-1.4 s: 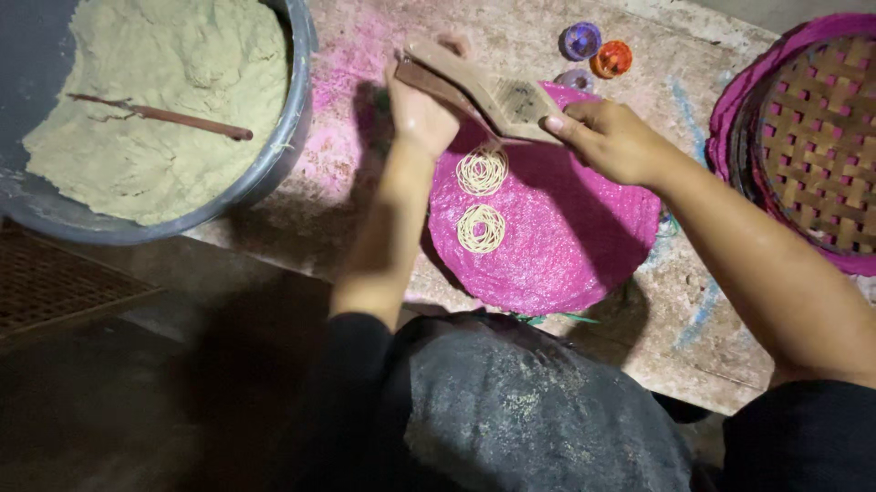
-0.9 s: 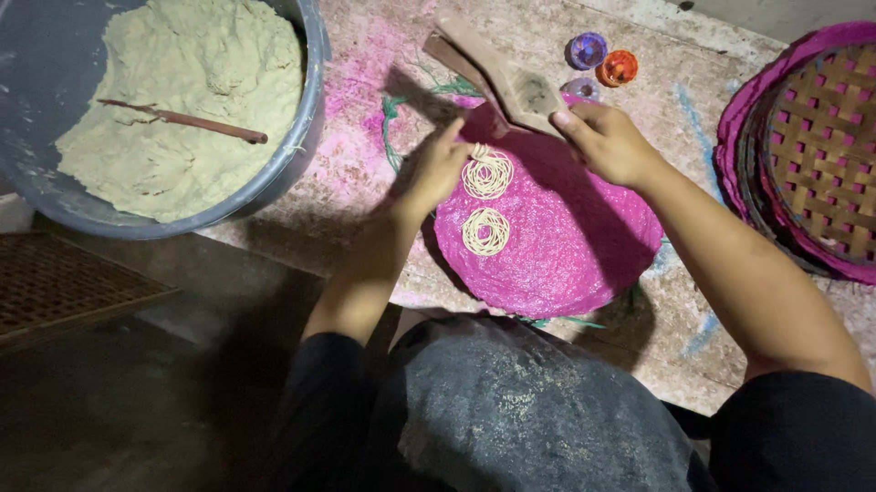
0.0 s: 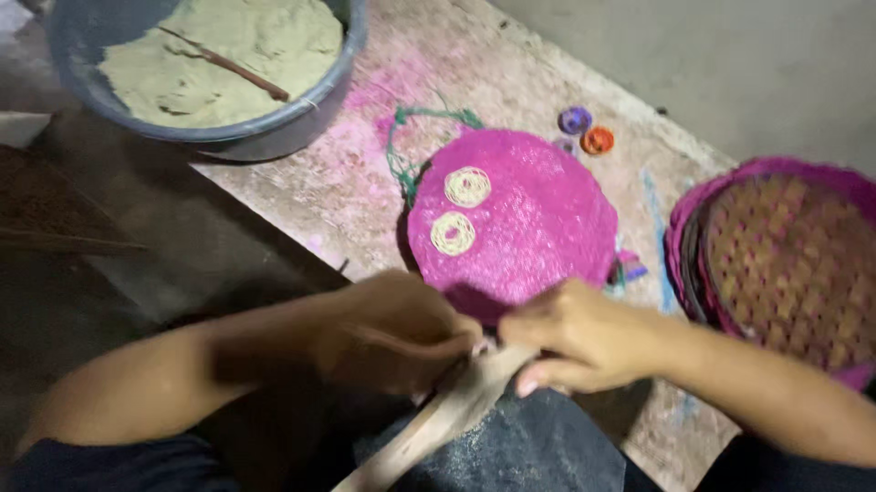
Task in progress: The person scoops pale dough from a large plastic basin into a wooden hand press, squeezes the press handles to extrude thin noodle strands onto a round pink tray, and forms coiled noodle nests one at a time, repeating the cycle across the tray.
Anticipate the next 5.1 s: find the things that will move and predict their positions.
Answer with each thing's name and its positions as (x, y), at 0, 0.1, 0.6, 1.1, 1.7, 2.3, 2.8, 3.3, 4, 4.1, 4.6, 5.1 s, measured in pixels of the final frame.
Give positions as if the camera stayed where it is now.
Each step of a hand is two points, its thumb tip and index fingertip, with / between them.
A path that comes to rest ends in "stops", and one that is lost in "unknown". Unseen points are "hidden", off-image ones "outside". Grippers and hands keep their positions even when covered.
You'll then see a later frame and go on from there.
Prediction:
wooden hand press: (452, 387) (431, 382) (207, 152) (65, 8) (82, 21) (167, 40) (157, 42) (162, 43) (195, 69) (179, 68) (167, 49) (159, 27)
scooping utensil with reddish-brown handle: (233, 67) (233, 67) (233, 67) (252, 71) (192, 84) (238, 23) (181, 12) (193, 16) (185, 32) (184, 35) (192, 49) (199, 61)
scoop of pale dough: hidden hidden hidden hidden hidden (164, 32) (183, 47) (182, 52) (186, 46) (202, 65) (164, 39) (186, 40)
left hand: (472, 359)/(456, 369) (440, 351)/(426, 360) (199, 185)/(214, 187) (109, 36)/(109, 45) (124, 46)/(128, 49) (199, 74)/(164, 21) (193, 69)/(168, 15) (195, 72)/(179, 28) (212, 93)/(199, 38) (204, 80)/(191, 34) (198, 72)/(171, 12) (195, 45)/outside
right hand: (520, 397)/(529, 344) (501, 388)/(525, 357) (316, 55)/(282, 41) (284, 85)/(292, 82) (185, 97)/(178, 75) (263, 23)/(251, 11) (223, 10)/outside (259, 10)/outside (207, 52)/(191, 33) (223, 37)/(207, 20) (188, 41)/(174, 22) (218, 72)/(186, 25)

